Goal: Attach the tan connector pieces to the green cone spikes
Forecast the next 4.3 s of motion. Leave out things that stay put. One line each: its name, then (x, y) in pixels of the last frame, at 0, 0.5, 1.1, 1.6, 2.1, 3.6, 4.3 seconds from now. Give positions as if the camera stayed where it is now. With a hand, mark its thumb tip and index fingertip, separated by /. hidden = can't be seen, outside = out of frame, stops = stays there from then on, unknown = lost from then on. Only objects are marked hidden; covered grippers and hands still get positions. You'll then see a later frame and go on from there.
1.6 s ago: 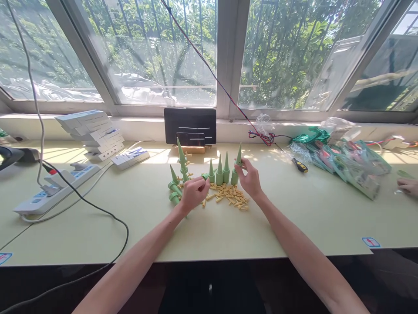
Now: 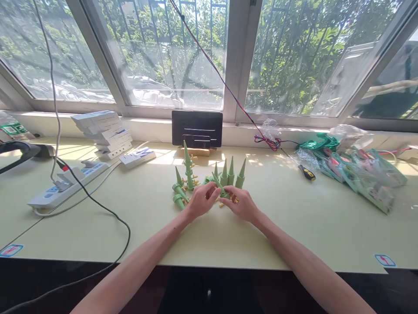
green cone spike: (222, 192) (211, 183) (209, 181) (209, 181) (210, 182) (212, 182) (213, 183)
left hand: (219, 189)/(216, 194) (215, 182)/(208, 188) (211, 177)/(208, 183) (213, 179)/(209, 184) (213, 180)/(209, 185) (215, 182)/(211, 187) (216, 182)/(211, 187)
right hand: (221, 199)/(222, 192) (228, 189)/(229, 195) (225, 194)/(228, 199) (224, 195)/(225, 194) (223, 196)/(225, 199) (224, 206)/(222, 209) (225, 193)/(225, 197)

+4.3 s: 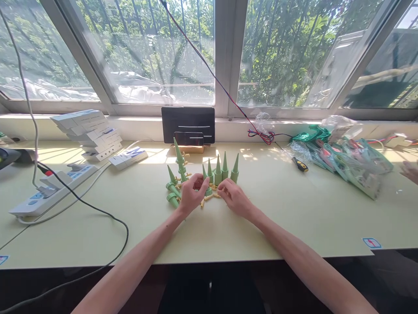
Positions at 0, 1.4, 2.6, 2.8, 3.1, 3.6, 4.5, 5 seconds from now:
green cone spike: (206, 181) (213, 187) stops
left hand: (209, 179)/(205, 185) (219, 186)/(215, 189) (217, 184)/(213, 187) stops
right hand: (219, 190)/(220, 194) (225, 183)/(224, 183) (224, 185)/(224, 182) (224, 184)/(224, 183) (224, 185)/(223, 183) (224, 185)/(223, 184) (223, 186)/(222, 182) (222, 188)/(220, 183)

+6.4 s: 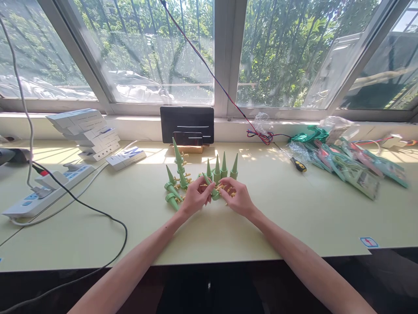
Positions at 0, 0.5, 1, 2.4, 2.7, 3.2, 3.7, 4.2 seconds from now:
right hand: (221, 190)/(219, 186) (215, 194)/(216, 180) (211, 201)/(213, 182) (212, 199)/(218, 198) (212, 197)/(220, 198) (213, 197)/(221, 199) (213, 197)/(221, 199) (215, 198)/(225, 199)

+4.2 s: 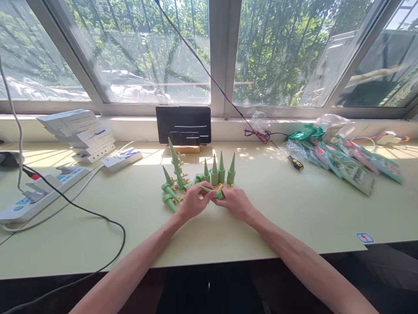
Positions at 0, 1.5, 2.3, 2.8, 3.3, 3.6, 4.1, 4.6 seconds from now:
green cone spike: (214, 193) (218, 192) (217, 197) stops
left hand: (216, 190)/(214, 193) (216, 188)/(220, 187) (218, 187)/(217, 195) (216, 187)/(215, 194) (216, 187)/(213, 193) stops
right hand: (213, 198)/(222, 199) (215, 193)/(224, 198) (216, 195)/(222, 199) (216, 194)/(222, 200) (209, 201)/(223, 202) (210, 202)/(223, 203) (214, 204)/(223, 204) (219, 208)/(224, 205)

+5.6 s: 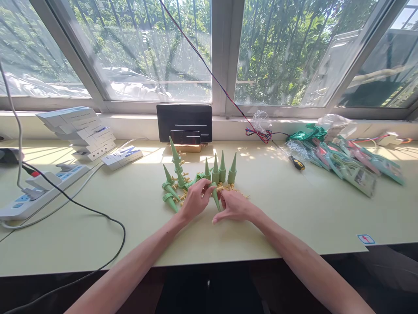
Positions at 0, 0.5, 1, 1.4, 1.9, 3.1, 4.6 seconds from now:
green cone spike: (216, 198) (216, 198) (217, 198) (217, 198) (217, 197) (211, 192) (221, 189)
left hand: (214, 186)/(212, 188) (214, 188)/(213, 189) (215, 190)/(215, 192) (215, 191)/(215, 192) (215, 191)/(215, 194) (213, 180)/(216, 184) (218, 186)/(217, 180)
right hand: (210, 224)/(220, 205) (209, 221)/(223, 205) (209, 218)/(224, 205) (207, 212)/(227, 204) (208, 209)/(226, 205) (221, 187)/(225, 199) (211, 196)/(219, 193)

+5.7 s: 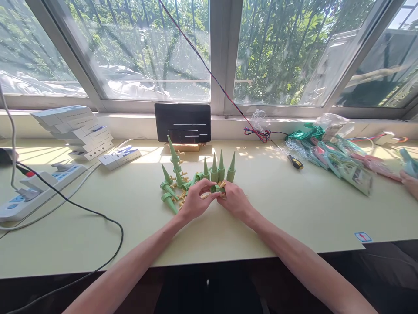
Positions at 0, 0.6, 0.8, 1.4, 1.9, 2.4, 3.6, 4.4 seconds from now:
green cone spike: (218, 188) (218, 190) (218, 191) (216, 189) (216, 188) (219, 190) (212, 186) (211, 205)
left hand: (220, 193)/(216, 187) (219, 195)/(219, 189) (219, 196)/(221, 190) (219, 193)/(219, 186) (219, 192)/(217, 186) (219, 191)/(217, 185) (210, 178)/(217, 176) (214, 184)/(222, 185)
right hand: (220, 196)/(220, 193) (218, 195)/(217, 188) (218, 195)/(217, 185) (218, 196)/(216, 188) (218, 196)/(216, 187) (220, 196)/(217, 186) (213, 195)/(212, 186) (213, 200)/(209, 194)

